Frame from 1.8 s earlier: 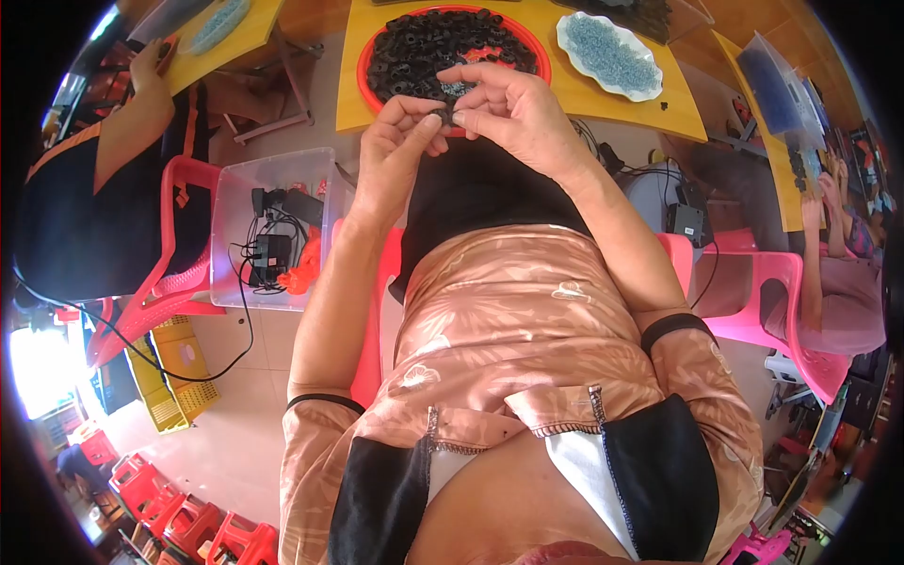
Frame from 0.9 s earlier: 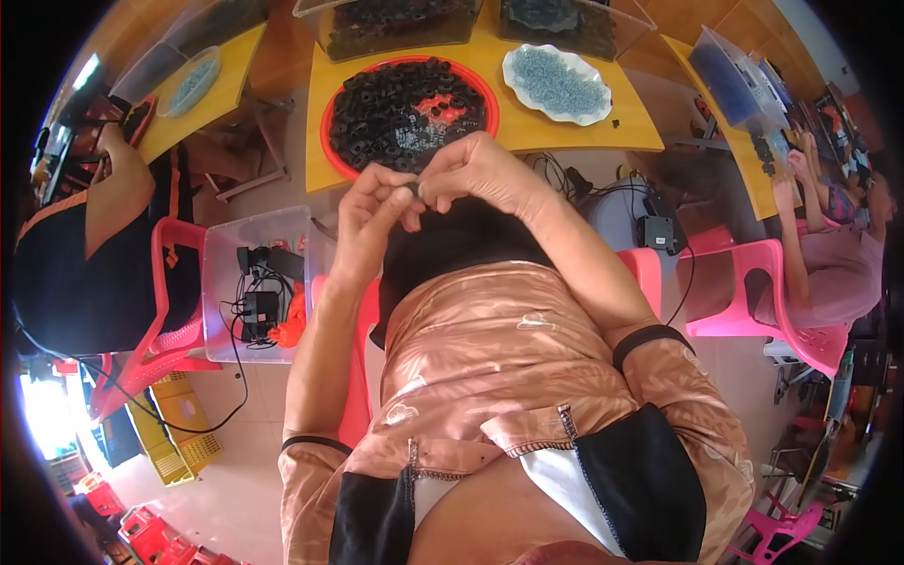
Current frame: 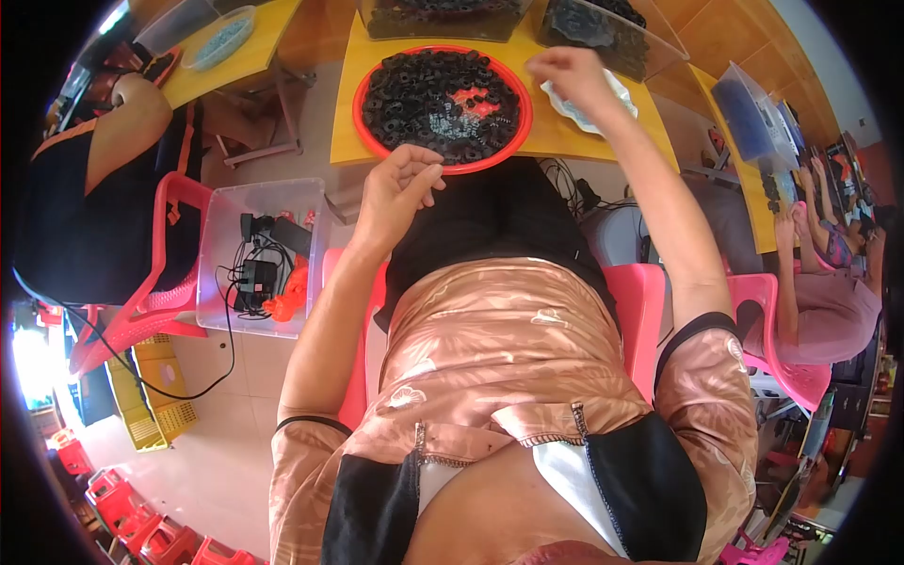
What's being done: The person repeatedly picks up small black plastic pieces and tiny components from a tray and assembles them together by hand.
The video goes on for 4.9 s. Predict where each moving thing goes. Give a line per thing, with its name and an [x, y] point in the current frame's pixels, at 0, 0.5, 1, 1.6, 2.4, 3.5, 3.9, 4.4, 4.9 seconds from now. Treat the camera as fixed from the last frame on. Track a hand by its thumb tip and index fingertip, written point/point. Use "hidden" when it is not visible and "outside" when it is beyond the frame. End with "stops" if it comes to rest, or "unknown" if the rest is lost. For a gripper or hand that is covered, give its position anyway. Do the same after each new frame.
left hand: [437, 169]/[439, 164] [438, 168]/[440, 163] [430, 162]/[431, 155] [414, 152]/[416, 141] [407, 148]/[410, 142] stops
right hand: [531, 66]/[530, 65] [439, 105]/[443, 97] [438, 99]/[439, 97] [466, 93]/[466, 93] [441, 98]/[451, 96] [458, 97]/[461, 80] [466, 93]/[471, 91] [448, 105]/[461, 96] [456, 92]/[460, 89]

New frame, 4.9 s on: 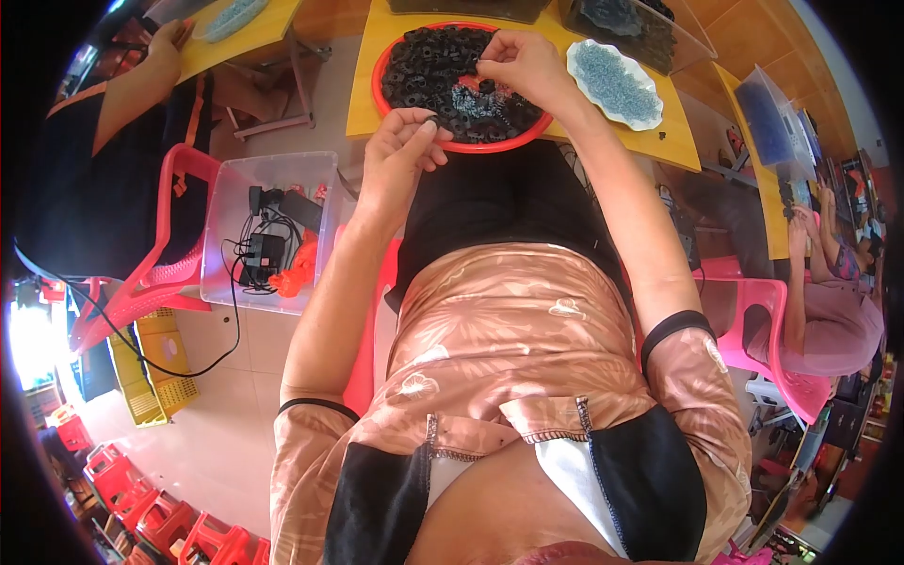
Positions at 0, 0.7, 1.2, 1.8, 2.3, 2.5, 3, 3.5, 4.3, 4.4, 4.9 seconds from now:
small black plastic ring: [434, 120] [440, 115] [440, 114] [437, 115] [435, 120] [440, 120] [455, 134] stops
left hand: [429, 123]/[434, 116] [441, 125]/[437, 113] [436, 120]/[447, 124] [434, 121]/[432, 116] [432, 112]/[426, 98] [436, 119]/[435, 104] [447, 132]/[454, 125] stops
right hand: [482, 69]/[487, 66] [456, 118]/[460, 117] [453, 121]/[458, 115] [451, 119]/[453, 127] [467, 109]/[469, 111] [466, 119]/[467, 118] [469, 145]/[472, 143] [474, 134]/[473, 133] [516, 73]/[519, 71] [504, 67]/[506, 63] [476, 62]/[480, 56]

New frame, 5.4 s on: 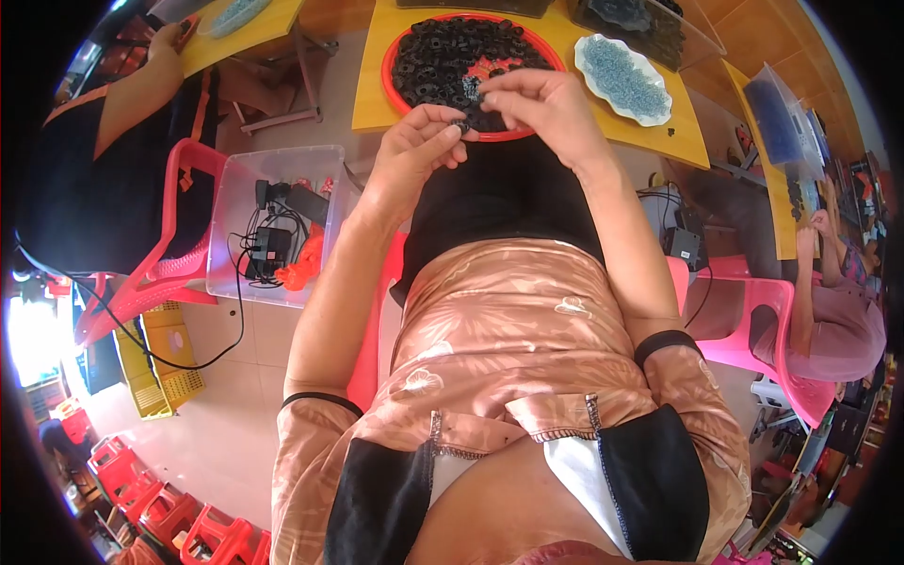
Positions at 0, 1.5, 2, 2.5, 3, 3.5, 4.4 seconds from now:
small black plastic ring: [462, 127] [479, 139] [480, 150] hidden hidden hidden hidden
small black plastic ring: [498, 76] [498, 76] [498, 76] [498, 76] [498, 76] [492, 66] [446, 120]
left hand: [453, 127]/[458, 115] [472, 142]/[475, 134] [478, 148]/[481, 143] [480, 145]/[475, 132] [464, 137]/[463, 130] [460, 133]/[461, 123] [439, 117]/[441, 106]
right hand: [494, 101]/[484, 93] [498, 138]/[485, 124] [487, 149]/[486, 152] outside [517, 73]/[509, 57] [500, 74]/[500, 62] [500, 60]/[507, 55]

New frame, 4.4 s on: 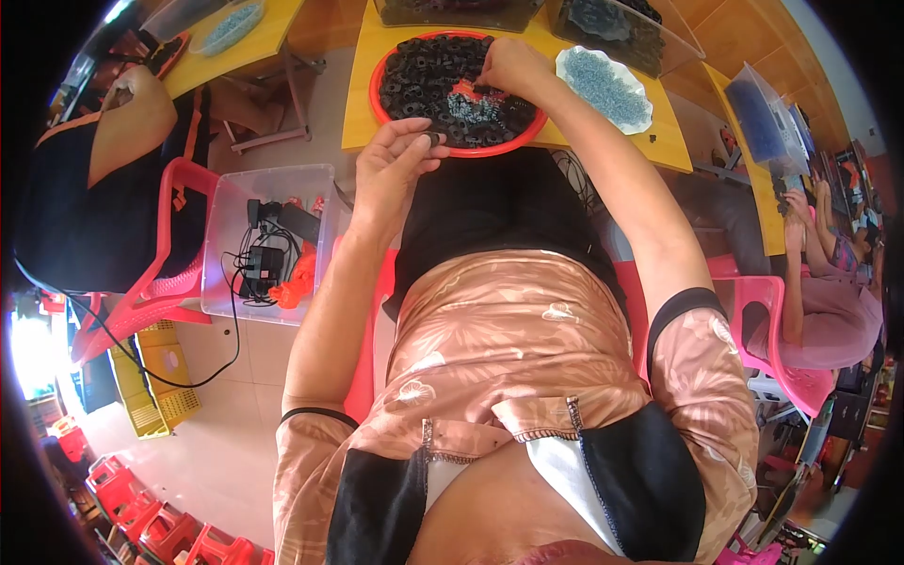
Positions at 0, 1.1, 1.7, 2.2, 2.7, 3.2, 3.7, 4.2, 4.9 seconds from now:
left hand: [426, 136]/[428, 125] [434, 142]/[438, 130] [425, 137]/[435, 129] [425, 137]/[434, 127] [423, 136]/[432, 127] [422, 136]/[431, 126] [425, 137]/[435, 124] [433, 137]/[439, 123] [440, 146]/[446, 137]
right hand: [483, 76]/[491, 71] [456, 138]/[451, 123] [461, 81]/[474, 82] [451, 83]/[460, 77] [466, 75]/[471, 77] [465, 80]/[466, 75] [456, 83]/[456, 76] [461, 132]/[450, 125] [461, 142]/[458, 132]

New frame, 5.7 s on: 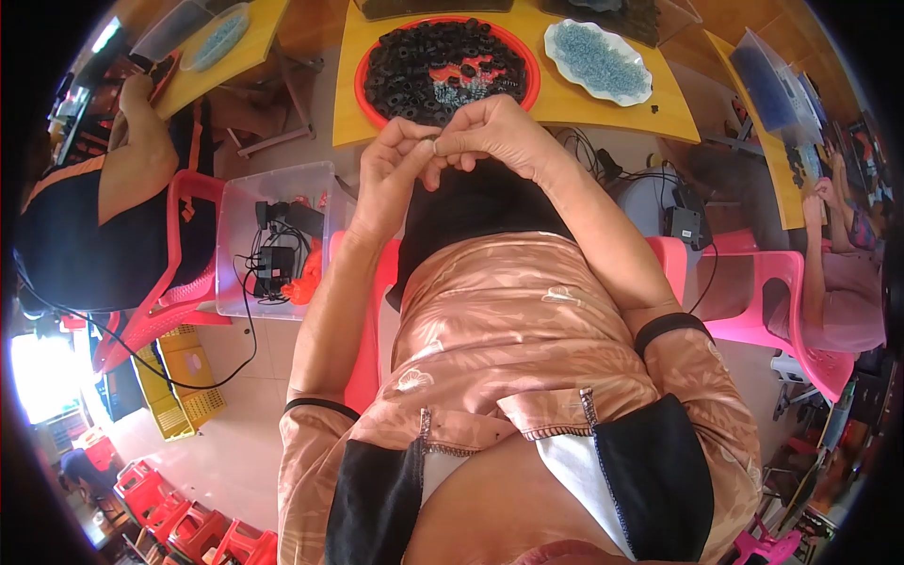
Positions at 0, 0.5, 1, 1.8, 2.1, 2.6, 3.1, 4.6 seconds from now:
left hand: [430, 141]/[437, 134] [437, 135]/[437, 119] [420, 132]/[423, 132] [419, 128]/[427, 115] [417, 129]/[422, 121] [418, 132]/[421, 115] [422, 134]/[426, 120] [400, 126]/[420, 122]
right hand: [439, 145]/[446, 146] outside [496, 40]/[506, 33] [429, 130]/[432, 131] [458, 63]/[461, 61] [459, 62]/[464, 60] [439, 127]/[440, 122] [421, 117]/[415, 107]

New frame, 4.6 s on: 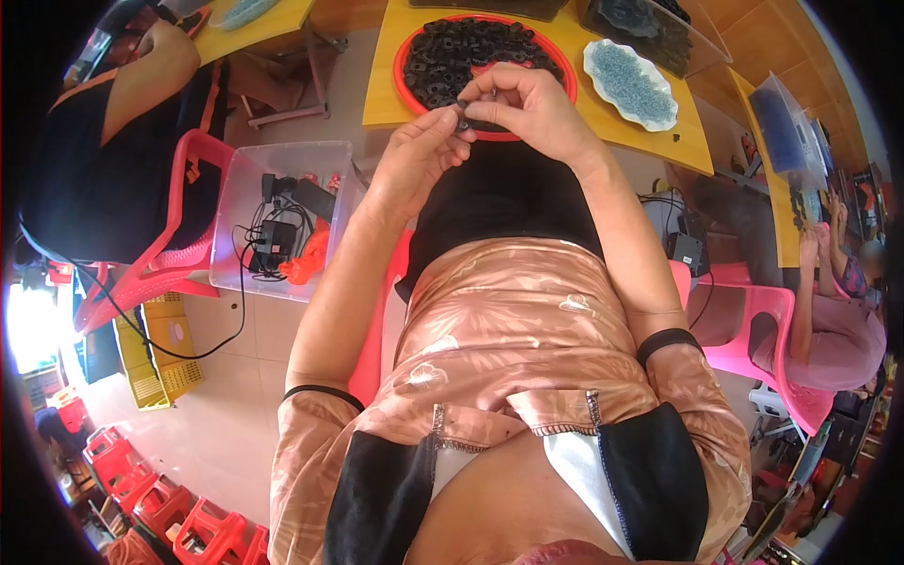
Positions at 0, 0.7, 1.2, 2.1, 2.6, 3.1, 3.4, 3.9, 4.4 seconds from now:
small black plastic ring: [462, 119] [475, 118] [482, 130] [489, 142] [486, 144] [491, 150] [554, 100] hidden hidden
left hand: [446, 114]/[464, 113] [465, 123]/[471, 114] [475, 134]/[480, 125] [482, 141]/[488, 138] [478, 145]/[483, 141] [489, 151]/[493, 147] [494, 145]/[493, 126] [470, 131]/[470, 126] [473, 132]/[475, 130]
right hand: [469, 109]/[464, 97] [495, 111]/[492, 103] [498, 133]/[494, 132] [505, 145]/[498, 146] [497, 150]/[492, 151] [499, 152]/[500, 158] [560, 101]/[558, 104] [561, 54]/[563, 48] [537, 75]/[538, 66]

